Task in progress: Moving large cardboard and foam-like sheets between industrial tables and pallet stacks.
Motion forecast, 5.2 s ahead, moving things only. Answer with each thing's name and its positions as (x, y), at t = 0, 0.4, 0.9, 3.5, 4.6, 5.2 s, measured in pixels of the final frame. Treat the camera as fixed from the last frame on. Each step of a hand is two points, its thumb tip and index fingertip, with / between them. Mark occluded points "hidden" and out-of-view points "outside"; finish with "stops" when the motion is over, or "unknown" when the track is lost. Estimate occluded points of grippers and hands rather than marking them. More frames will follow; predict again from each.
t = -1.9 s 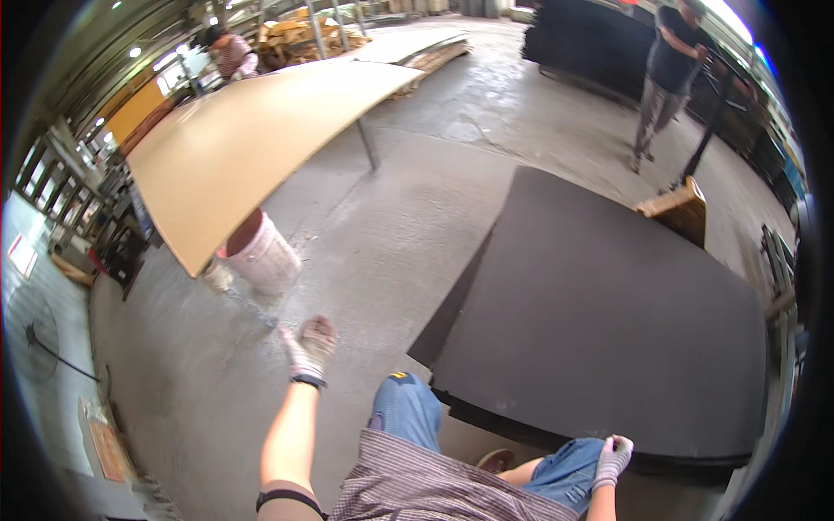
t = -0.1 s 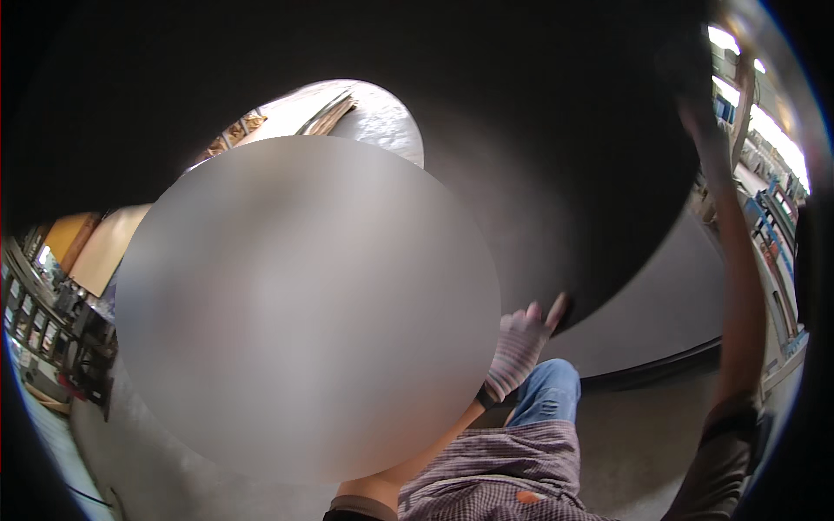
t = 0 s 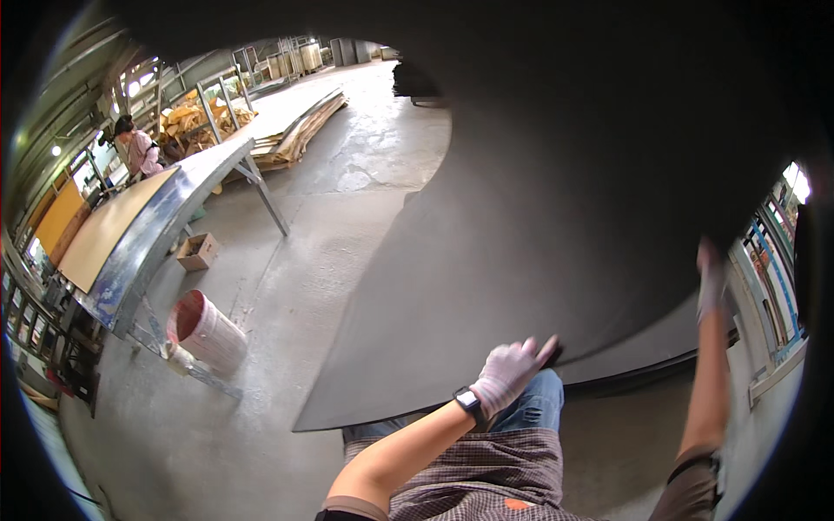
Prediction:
large tan and black foam sheet: (547, 195) (555, 286) (542, 291) (331, 305) stops
large tan and black foam sheet: (111, 228) (111, 228) (111, 228) (189, 284) (402, 54) (544, 301)
left hand: (520, 363)/(546, 337) (494, 393)/(507, 383) (422, 382)/(436, 371) (237, 385)/(233, 386) (462, 342)/(475, 283) (470, 414)/(489, 405)
right hand: (700, 246)/(692, 240) (609, 402)/(619, 396) (628, 357)/(635, 356) (379, 383)/(386, 383) outside (615, 431)/(598, 427)

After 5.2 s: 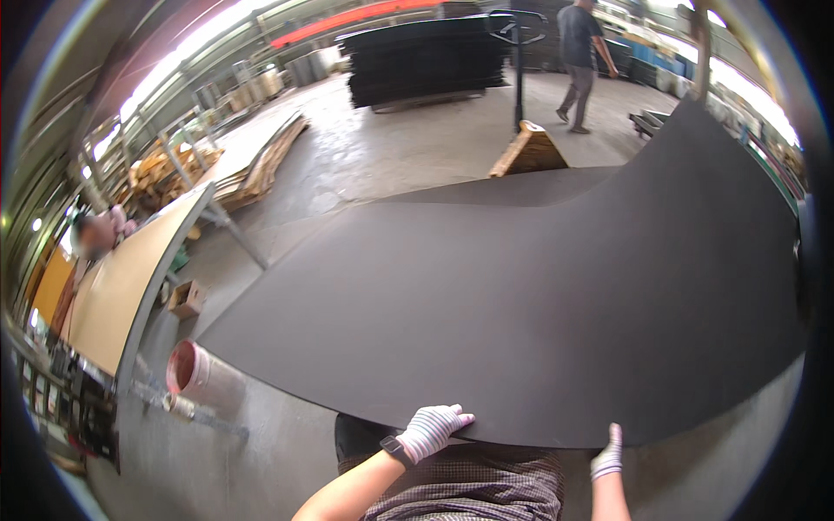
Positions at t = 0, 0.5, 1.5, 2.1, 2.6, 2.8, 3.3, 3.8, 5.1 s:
large tan and black foam sheet: (521, 306) (533, 295) (484, 275) (484, 275) (484, 275) (484, 275) (484, 275) (484, 275) hidden
large tan and black foam sheet: (120, 287) (120, 287) (204, 305) (206, 346) (181, 268) (190, 232) (523, 175) (513, 311) (468, 289)
left hand: (456, 429)/(475, 418) (340, 419)/(341, 403) (270, 438)/(289, 432) (235, 472)/(244, 485) (231, 401)/(225, 390) (337, 421)/(316, 391) (454, 415)/(454, 405) (448, 433)/(451, 431) (293, 409)/(310, 393)
right hand: (620, 426)/(604, 423) (632, 379)/(624, 381) (647, 448)/(643, 452) (592, 362)/(594, 364) (127, 386)/(110, 345) (61, 349)/(47, 322) (682, 214)/(685, 215) (610, 416)/(595, 416) (638, 413)/(644, 410)

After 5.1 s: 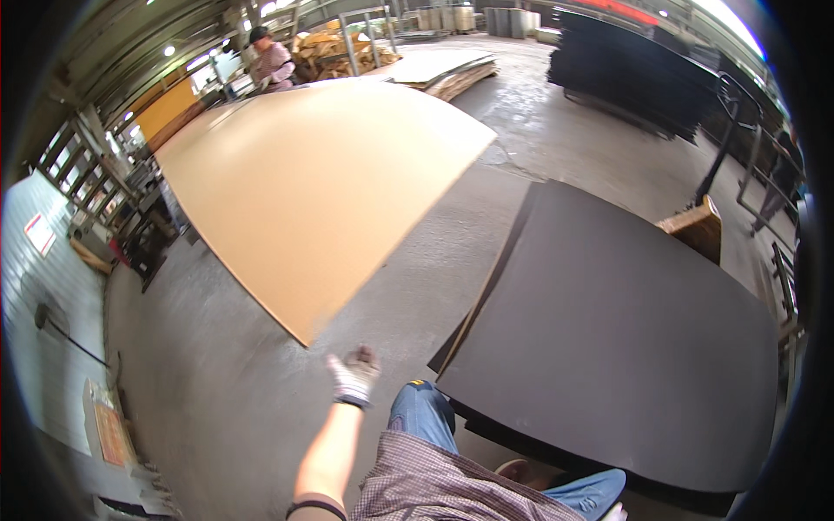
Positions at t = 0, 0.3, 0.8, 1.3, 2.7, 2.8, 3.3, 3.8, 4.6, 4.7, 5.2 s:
large tan and black foam sheet: (313, 176) (283, 214) (267, 258) (416, 141) (613, 365) (616, 377) (619, 345) (605, 335) stops
large tan and black foam sheet: hidden hidden (400, 122) (400, 122) (400, 122) (400, 122) (400, 122) (400, 122) (252, 251) (254, 262) (438, 111)
left hand: (326, 354)/(354, 347) (254, 323)/(255, 325) (275, 417)/(283, 411) (362, 330)/(362, 300) (470, 445)/(488, 440) (392, 406)/(388, 405) (483, 386)/(494, 381) (290, 379)/(317, 367) (279, 423)/(278, 422) (232, 401)/(240, 400) (488, 415)/(520, 389)
right hand: (605, 510)/(610, 511) (599, 520)/outside (617, 436)/(616, 436) (150, 168)/(147, 46) (569, 469)/(561, 470) (578, 478)/(572, 480) (639, 450)/(634, 449) (595, 474)/(602, 472) (607, 445)/(607, 446) (613, 412)/(610, 415) unknown

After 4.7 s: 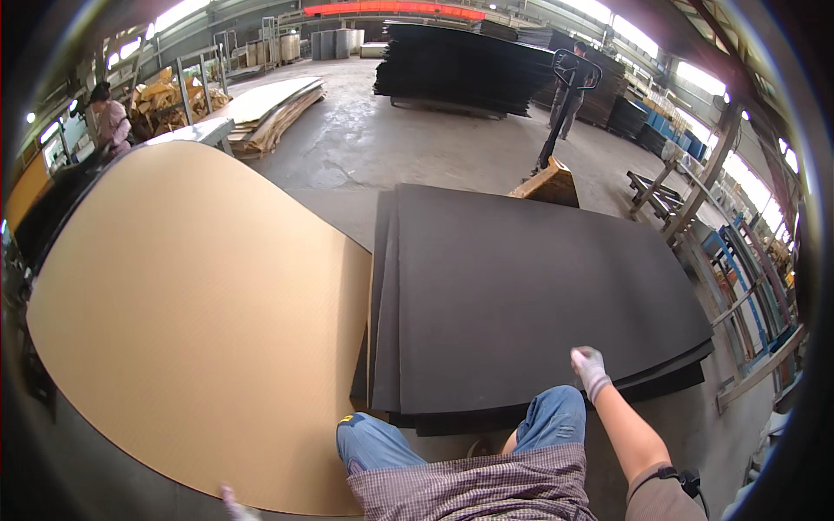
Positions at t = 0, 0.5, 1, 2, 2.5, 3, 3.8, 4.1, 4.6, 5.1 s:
large tan and black foam sheet: (202, 326) (333, 135) (571, 254) (694, 291) (533, 288) (520, 285) (520, 285) (520, 285) (520, 285) hidden
large tan and black foam sheet: (55, 208) (55, 208) (55, 208) (55, 208) (55, 208) (55, 208) (217, 308) (239, 285) outside (593, 301)
left hand: (224, 483)/(229, 479) (465, 391)/(483, 355) (529, 394)/(545, 375) (315, 446)/(314, 440) (407, 388)/(411, 381) (260, 415)/(277, 404) (274, 472)/(274, 472) (185, 399)/(175, 380) (517, 377)/(541, 332) (456, 415)/(469, 405)

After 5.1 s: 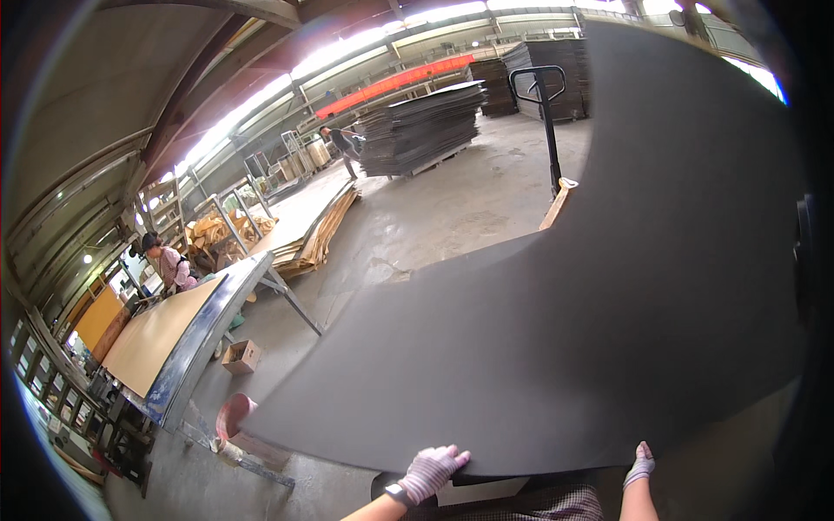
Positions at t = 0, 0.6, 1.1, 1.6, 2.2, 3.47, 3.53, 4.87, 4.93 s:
large tan and black foam sheet: (547, 339) (509, 347) (535, 329) (571, 313) (571, 313) (571, 313) hidden hidden hidden
large tan and black foam sheet: (156, 332) (156, 332) (156, 332) (156, 332) (237, 388) (521, 273) (532, 319) (567, 333) (558, 339)
left hand: (454, 462)/(467, 453) (483, 468)/(491, 457) (455, 443)/(462, 432) (309, 466)/(329, 452) (332, 512)/(330, 513) (502, 472)/(525, 448) (495, 488)/(517, 469) (452, 461)/(459, 437) (465, 465)/(469, 441)
right hand: (641, 443)/(642, 439) (595, 441)/(601, 430) (643, 404)/(646, 396) (631, 433)/(635, 427) (615, 412)/(614, 407) (695, 293)/(690, 291) (693, 365)/(688, 364) (632, 412)/(650, 407) (619, 421)/(640, 411)

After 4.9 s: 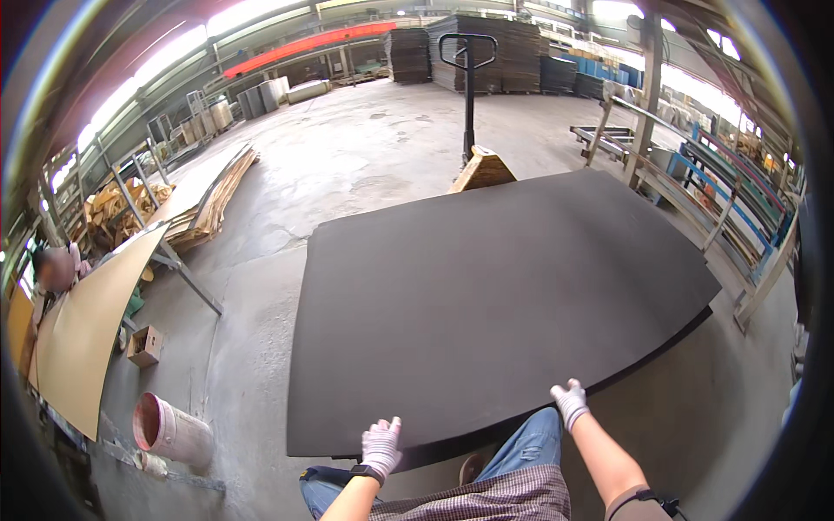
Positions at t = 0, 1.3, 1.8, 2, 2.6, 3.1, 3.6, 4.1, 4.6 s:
large tan and black foam sheet: (489, 306) (467, 294) (467, 294) (467, 294) (467, 294) hidden hidden hidden hidden
large tan and black foam sheet: (81, 332) (160, 396) (155, 291) hidden (494, 319) (450, 318) (479, 302) (477, 285) (477, 285)
large tan and black foam sheet: hidden (67, 340) (67, 340) (67, 340) (67, 340) (67, 340) (67, 340) (67, 340) (76, 378)
left hand: (400, 447)/(399, 420) outside (263, 451)/(250, 436) (413, 468)/(403, 427) (400, 479)/(414, 465) (418, 460)/(432, 443) (362, 435)/(372, 419) (351, 446)/(347, 437) (146, 433)/(151, 435)
right hand: (556, 388)/(576, 378) (516, 382)/(521, 373) unknown

